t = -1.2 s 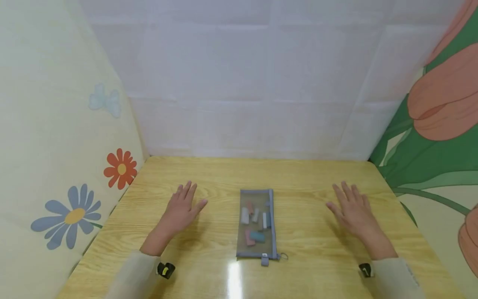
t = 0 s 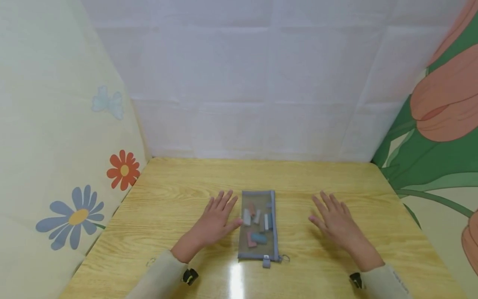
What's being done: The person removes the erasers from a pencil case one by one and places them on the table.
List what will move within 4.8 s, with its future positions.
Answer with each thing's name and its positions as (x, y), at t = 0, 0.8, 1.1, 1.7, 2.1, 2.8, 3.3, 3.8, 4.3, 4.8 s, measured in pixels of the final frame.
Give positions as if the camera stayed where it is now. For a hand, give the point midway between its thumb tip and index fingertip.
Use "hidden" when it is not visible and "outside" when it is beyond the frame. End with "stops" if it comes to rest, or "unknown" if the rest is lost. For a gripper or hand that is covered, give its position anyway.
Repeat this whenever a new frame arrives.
right hand: (304, 206) (295, 213) (292, 216) (282, 226) (276, 235) (271, 246) (271, 255) stops

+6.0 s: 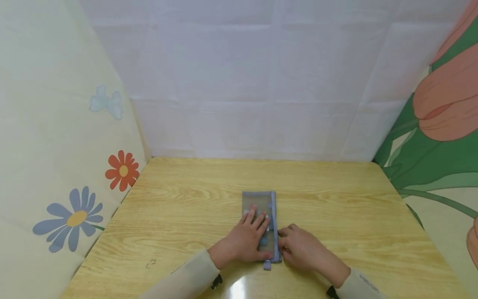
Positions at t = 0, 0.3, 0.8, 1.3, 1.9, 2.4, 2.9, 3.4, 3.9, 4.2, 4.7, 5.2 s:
right hand: (273, 252) (272, 250) (272, 245) (273, 243) (272, 240) (271, 238) (271, 237) (270, 237) (270, 231) (270, 229) (270, 226) (270, 223)

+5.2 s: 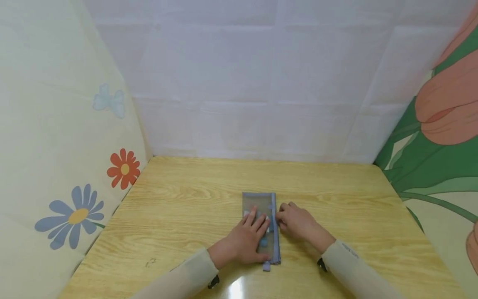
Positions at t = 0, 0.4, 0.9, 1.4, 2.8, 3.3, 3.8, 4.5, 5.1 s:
right hand: (271, 224) (270, 222) (270, 218) (270, 214) (270, 204) (270, 201) (270, 198) stops

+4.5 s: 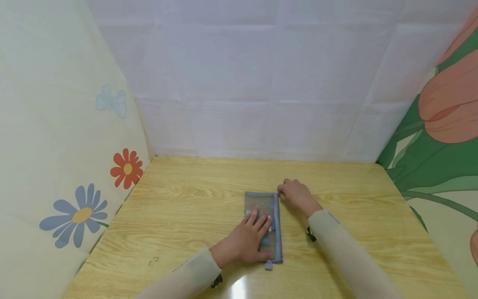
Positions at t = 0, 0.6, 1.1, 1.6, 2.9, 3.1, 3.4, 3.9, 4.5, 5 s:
right hand: (273, 195) (273, 194) (274, 196) (272, 200) (274, 233) stops

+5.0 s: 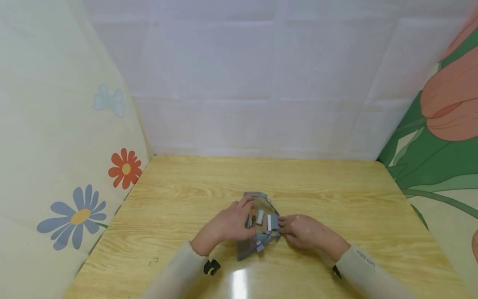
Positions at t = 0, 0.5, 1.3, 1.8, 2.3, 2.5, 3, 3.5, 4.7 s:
right hand: (273, 233) (273, 233) (273, 234) (273, 230) (272, 221) (271, 221) (268, 223) stops

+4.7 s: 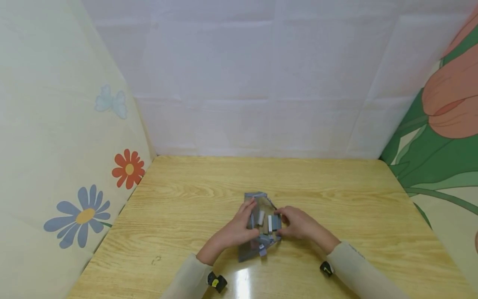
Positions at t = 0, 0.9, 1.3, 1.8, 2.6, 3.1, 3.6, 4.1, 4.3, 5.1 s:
light blue eraser: (276, 223) (277, 223) (281, 218) (287, 215) (295, 211) (299, 209) (302, 206) stops
right hand: (268, 224) (268, 224) (274, 219) (279, 217) (288, 212) (292, 210) (294, 207) stops

